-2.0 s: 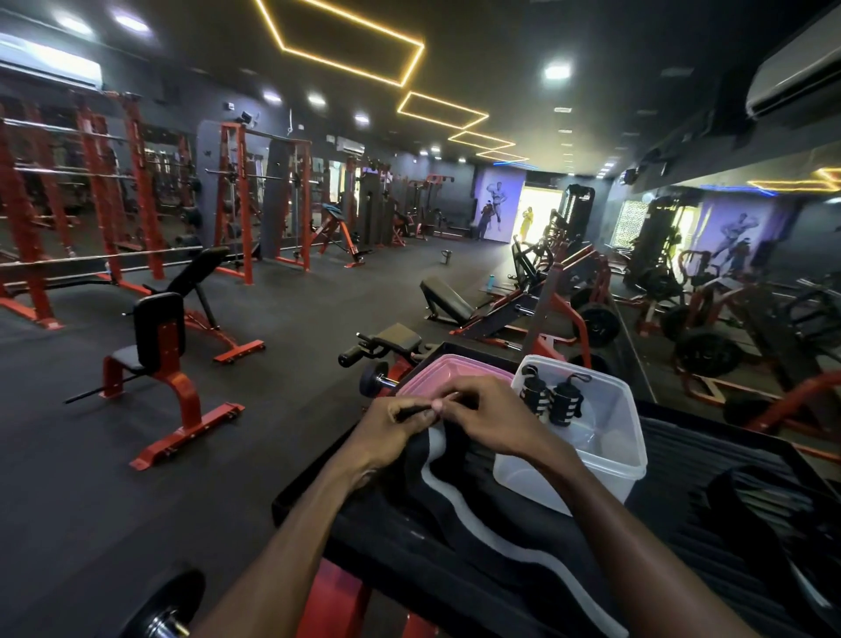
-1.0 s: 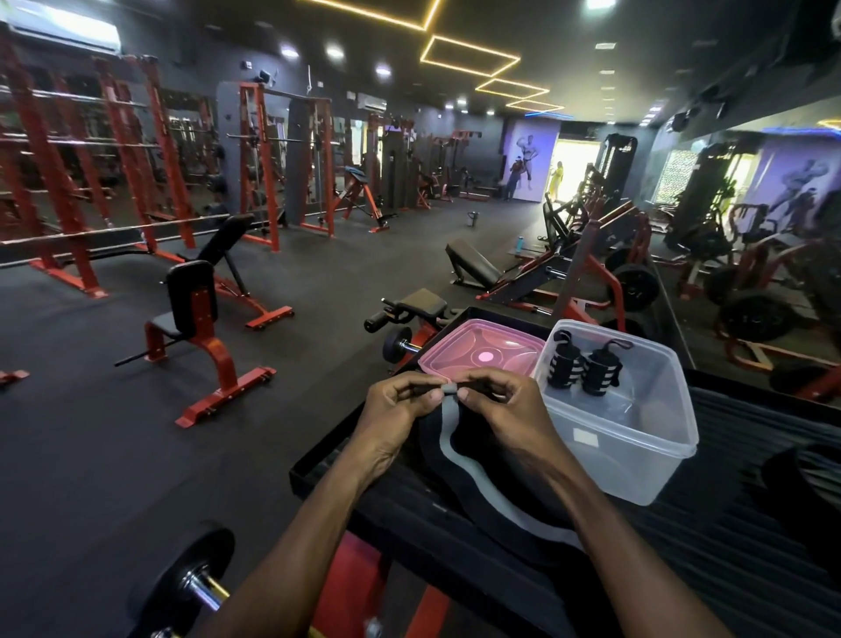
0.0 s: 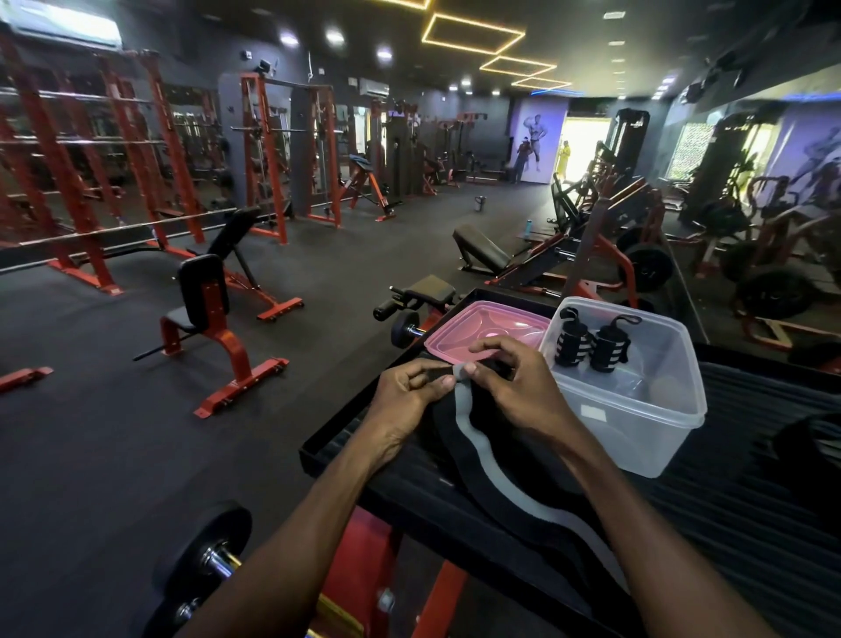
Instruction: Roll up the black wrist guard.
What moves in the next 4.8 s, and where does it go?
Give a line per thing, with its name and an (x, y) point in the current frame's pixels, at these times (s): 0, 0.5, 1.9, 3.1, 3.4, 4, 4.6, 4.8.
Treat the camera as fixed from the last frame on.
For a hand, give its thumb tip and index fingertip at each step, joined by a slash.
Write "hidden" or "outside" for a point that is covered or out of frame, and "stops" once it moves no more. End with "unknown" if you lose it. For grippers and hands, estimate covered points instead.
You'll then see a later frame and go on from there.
black wrist guard with one grey stripe: (486, 460) (491, 459) (486, 456) (480, 453) (482, 454) (484, 439) (473, 434) (472, 429)
left hand: (451, 383)/(453, 371) (462, 376)/(469, 363) (461, 379)/(463, 368) (444, 370)/(465, 362) (449, 363)/(467, 368) (456, 372)/(461, 361) (452, 369)/(457, 355) (455, 360)/(465, 359)
right hand: (467, 366)/(466, 355) (482, 361)/(479, 356) (480, 371)/(475, 334) (480, 363)/(468, 342) (480, 367)/(468, 348) (483, 376)/(473, 343) (478, 365)/(473, 346) (483, 372)/(479, 342)

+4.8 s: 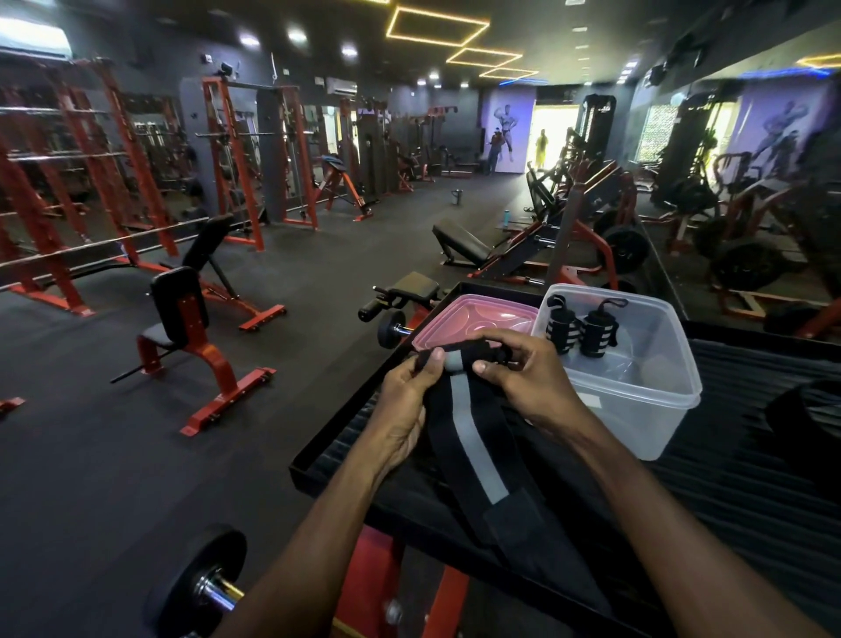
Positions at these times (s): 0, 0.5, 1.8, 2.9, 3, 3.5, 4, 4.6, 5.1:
black wrist guard with one grey stripe: (468, 428) (467, 420) (461, 402) (457, 383) (460, 379) (455, 372) (452, 372) (454, 370) (458, 368)
left hand: (445, 359)/(454, 356) (446, 359)/(455, 361) (447, 370)/(453, 353) (456, 378)/(451, 362) (456, 370)/(454, 360) (458, 378)/(452, 360) (461, 377)/(446, 363) (443, 361)/(444, 360) (448, 365)/(456, 362)
right hand: (475, 368)/(468, 338) (473, 372)/(464, 347) (466, 369)/(461, 353) (458, 373)/(458, 359) (462, 377)/(460, 355) (462, 378)/(461, 352) (454, 371)/(453, 360) (453, 387)/(452, 356) (450, 387)/(451, 358)

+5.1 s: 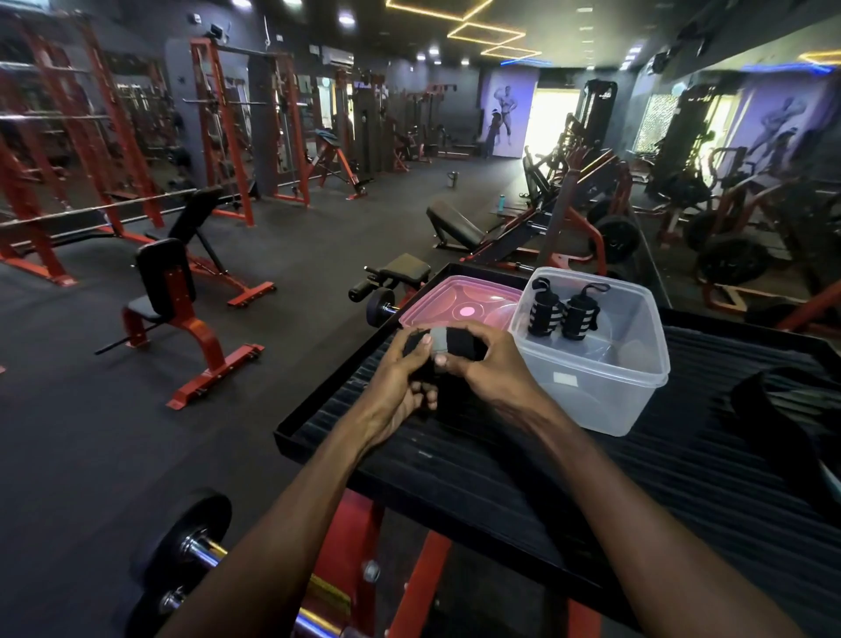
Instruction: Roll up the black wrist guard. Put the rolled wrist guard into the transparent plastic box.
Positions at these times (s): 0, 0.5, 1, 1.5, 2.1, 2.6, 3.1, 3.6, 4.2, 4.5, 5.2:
black wrist guard with one grey stripe: (442, 343) (441, 358) (461, 323) (566, 275) (543, 326) stops
black wrist guard with one grey stripe: hidden hidden hidden hidden (452, 354) (458, 332) (555, 244) (607, 293) (602, 277) (592, 293) (591, 317)
left hand: (431, 340)/(439, 338) (426, 342)/(440, 355) (440, 316)/(462, 332) (468, 304)/(474, 312) (478, 367)/(456, 339) (483, 341)/(452, 315) (565, 215)/(538, 251) (544, 271)/(547, 282) (591, 285)/(584, 262) (586, 287)/(581, 280) (558, 292)/(551, 290)
right hand: (433, 362)/(435, 333) (430, 374)/(433, 335) (446, 335)/(474, 295) (549, 287)/(573, 261) (534, 326)/(548, 310) (548, 333)/(562, 304) (550, 273)/(538, 239) (602, 308)/(605, 297) (612, 272)/(596, 267) (588, 304)/(578, 284) (579, 334)/(595, 308)

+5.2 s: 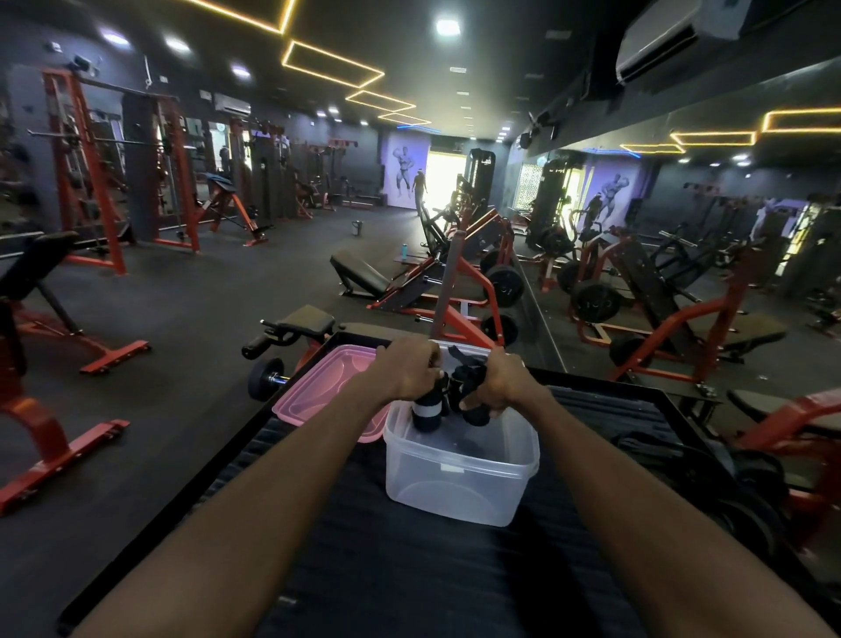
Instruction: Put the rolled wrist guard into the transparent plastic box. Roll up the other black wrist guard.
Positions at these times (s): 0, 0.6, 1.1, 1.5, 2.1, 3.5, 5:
black wrist guard with one grey stripe: (472, 395) (454, 399) (457, 398) (463, 404) stops
black wrist guard with two grey stripes: hidden hidden hidden hidden (707, 520) (713, 559) (756, 563)
black wrist guard with two grey stripes: hidden hidden hidden hidden (643, 505) (563, 601) (555, 593)
left hand: (439, 371)/(433, 369) (424, 385)/(422, 381) (421, 353)/(423, 359) (486, 348)/(488, 356) (642, 498)/(650, 465) (667, 544)/(642, 482) (786, 514)/(723, 537)
right hand: (463, 412)/(476, 383) (443, 410)/(456, 398) (464, 401)/(471, 386) (544, 371)/(552, 383) (686, 489)/(704, 482) (664, 486)/(670, 510) (774, 470)/(728, 484)

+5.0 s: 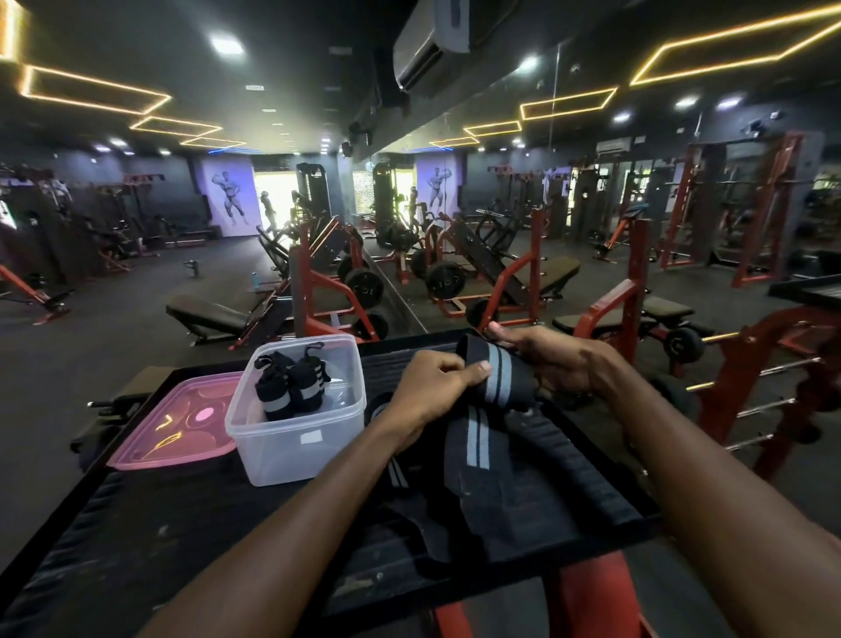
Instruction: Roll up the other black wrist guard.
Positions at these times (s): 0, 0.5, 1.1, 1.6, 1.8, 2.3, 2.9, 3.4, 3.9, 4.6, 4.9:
black wrist guard with two grey stripes: (489, 401) (484, 398) (475, 392) (469, 444) (475, 450) (467, 475) (462, 465) (461, 464) (458, 460) (448, 458) (451, 450)
left hand: (489, 363)/(466, 392) (441, 337)/(455, 362) (455, 405)/(459, 413) (465, 408)/(463, 405) (456, 397)/(464, 392) (457, 377)/(459, 369) (432, 377)/(434, 378) (436, 374)/(439, 375) stops
right hand: (483, 340)/(476, 363) (472, 338)/(476, 342) (468, 380)/(469, 380) (467, 407)/(460, 392) (471, 438)/(458, 375) (457, 366)/(452, 366) (440, 369)/(441, 378) (448, 380)/(449, 373) (445, 381)/(446, 372) (445, 371)/(442, 371) (448, 378)/(444, 367)

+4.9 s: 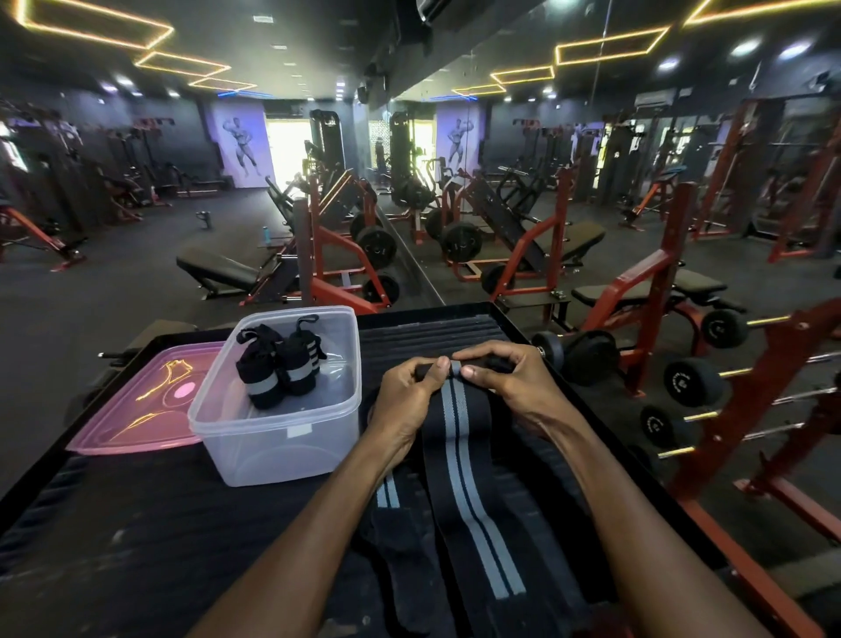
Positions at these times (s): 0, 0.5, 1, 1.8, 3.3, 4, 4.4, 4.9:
black wrist guard with two grey stripes: (461, 460) (456, 454) (460, 449) (466, 440) (470, 429) (459, 418) (452, 413) (452, 402)
left hand: (448, 361)/(454, 363) (446, 357)/(449, 361) (444, 360)/(444, 358) (444, 350)/(445, 348) (449, 356)/(450, 359) stops
right hand: (462, 372)/(458, 357) (463, 368)/(460, 355) (466, 364)/(460, 352) (472, 358)/(465, 342) (466, 367)/(461, 344) (462, 364)/(458, 347) stops

